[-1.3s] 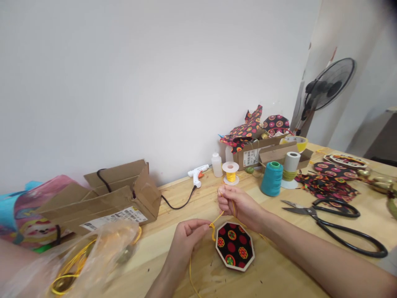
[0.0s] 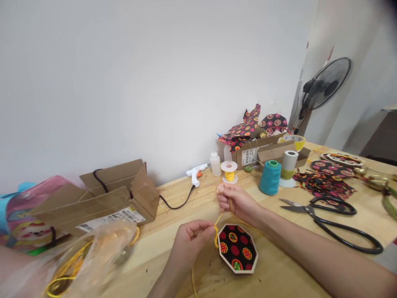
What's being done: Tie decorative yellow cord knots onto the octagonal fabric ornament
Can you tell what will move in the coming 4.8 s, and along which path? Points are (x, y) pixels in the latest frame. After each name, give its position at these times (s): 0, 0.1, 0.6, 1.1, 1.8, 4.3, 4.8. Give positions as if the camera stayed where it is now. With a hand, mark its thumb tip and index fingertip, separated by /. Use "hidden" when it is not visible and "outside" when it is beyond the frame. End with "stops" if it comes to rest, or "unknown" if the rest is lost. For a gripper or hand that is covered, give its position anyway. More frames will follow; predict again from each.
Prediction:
octagonal patterned fabric ornament: (238, 249) (236, 245) (232, 245) (232, 245) (230, 239) stops
left hand: (215, 227)/(216, 226) (212, 225)/(214, 225) (211, 225)/(213, 224) (209, 224)/(211, 222) (210, 222)/(210, 221) (211, 223)/(212, 223) (211, 224)/(213, 224)
right hand: (219, 189)/(220, 193) (214, 200)/(213, 200) (208, 215)/(211, 218) (209, 214)/(210, 217) outside unknown

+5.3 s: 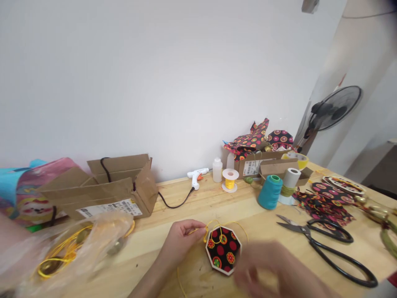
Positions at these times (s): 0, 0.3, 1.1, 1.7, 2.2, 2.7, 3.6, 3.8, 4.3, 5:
octagonal patterned fabric ornament: (223, 250) (223, 250) (225, 240) (226, 245) (224, 242) (232, 238) (228, 240) (223, 244) stops
yellow knotting cord: (207, 230) (206, 230) (208, 222) (210, 220) (210, 222) (217, 214) (212, 214) (210, 214) stops
left hand: (207, 228)/(209, 229) (207, 230)/(208, 230) (209, 223)/(212, 222) (209, 221)/(213, 218) (209, 223)/(215, 227) (216, 213)/(219, 213) (210, 213)/(214, 218) (209, 212)/(215, 219) (209, 212)/(215, 213) (207, 210)/(212, 208)
right hand: (230, 256)/(217, 244) (216, 217)/(215, 222) (212, 214)/(215, 226) (209, 207)/(214, 217) (210, 209)/(215, 221) (217, 202)/(221, 213) (218, 213)/(206, 210) (211, 221)/(204, 209) (215, 218)/(205, 208) (217, 217)/(205, 207)

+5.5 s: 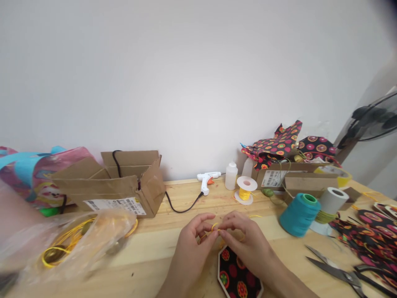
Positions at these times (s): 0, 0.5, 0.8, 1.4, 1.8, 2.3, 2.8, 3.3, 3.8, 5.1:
yellow knotting cord: (217, 229) (218, 231) (217, 231) (217, 231) (217, 232) (217, 233) (217, 231) (220, 232) (222, 233) (226, 236)
left hand: (218, 228)/(215, 216) (216, 228)/(214, 219) (213, 225)/(213, 217) (214, 228)/(216, 219) (217, 228)/(219, 223) (220, 234)/(222, 235) (219, 232)/(221, 234) (222, 234)/(223, 235) (222, 231)/(226, 235) (226, 238)/(229, 235)
right hand: (222, 230)/(219, 233) (252, 215)/(258, 232) (263, 208)/(259, 224) (222, 232)/(219, 235) (220, 232)/(217, 238) (221, 231)/(219, 243) (235, 208)/(231, 218) (238, 206)/(238, 210) (238, 209)/(239, 211) (242, 205)/(243, 207)

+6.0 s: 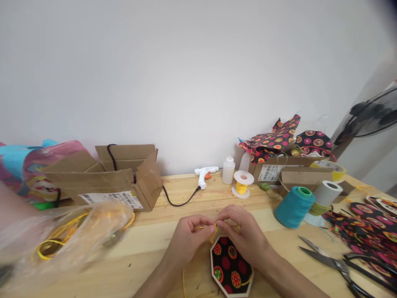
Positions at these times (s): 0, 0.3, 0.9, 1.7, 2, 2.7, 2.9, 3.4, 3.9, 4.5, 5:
octagonal patterned fabric ornament: (231, 267) (231, 266) (240, 270) (236, 269) (236, 268) (235, 270) (234, 270) (236, 266) (237, 259) (235, 255) (228, 260)
right hand: (220, 221)/(218, 227) (221, 219)/(219, 226) (226, 231)/(222, 233) (220, 220)/(218, 229) (220, 219)/(222, 229) (221, 217)/(219, 224) (222, 217)/(220, 224) (223, 216)/(221, 224) (224, 211)/(224, 221) (232, 215)/(219, 206) (218, 230)/(209, 222)

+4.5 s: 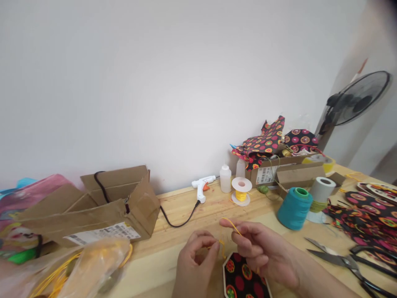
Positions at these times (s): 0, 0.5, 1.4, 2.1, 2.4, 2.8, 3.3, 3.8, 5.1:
octagonal patterned fabric ornament: (246, 278) (239, 285) (250, 296) (248, 295) (249, 293) outside outside stops
yellow knotting cord: (222, 243) (217, 241) (218, 240) (217, 243) (224, 244) (222, 248) (223, 252) (226, 254) (220, 247)
left hand: (219, 244)/(221, 249) (220, 245)/(226, 251) (219, 243)/(217, 236) (222, 246)/(218, 240) (224, 249)/(222, 244) (229, 252)/(228, 245) (228, 252)/(226, 246) (229, 253)/(228, 249) (218, 242)/(225, 257)
right hand: (236, 232)/(222, 224) (225, 251)/(214, 242) (225, 245)/(213, 234) (223, 243)/(222, 246) (227, 233)/(229, 239) (230, 229)/(231, 234) (240, 241)/(248, 243) (267, 259)/(263, 242) (223, 237)/(223, 247)

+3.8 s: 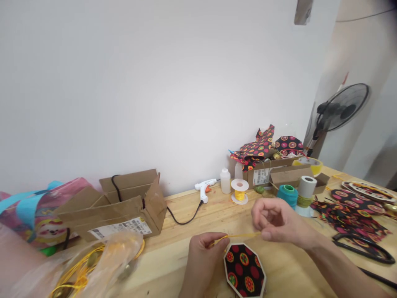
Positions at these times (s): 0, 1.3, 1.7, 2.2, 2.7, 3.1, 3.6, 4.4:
left hand: (230, 238)/(229, 236) (221, 231)/(226, 243) (220, 231)/(226, 236) (222, 233)/(225, 232) (226, 234)/(225, 235) stops
right hand: (257, 232)/(255, 223) (224, 227)/(225, 236) (226, 228)/(226, 237) (226, 225)/(226, 232) stops

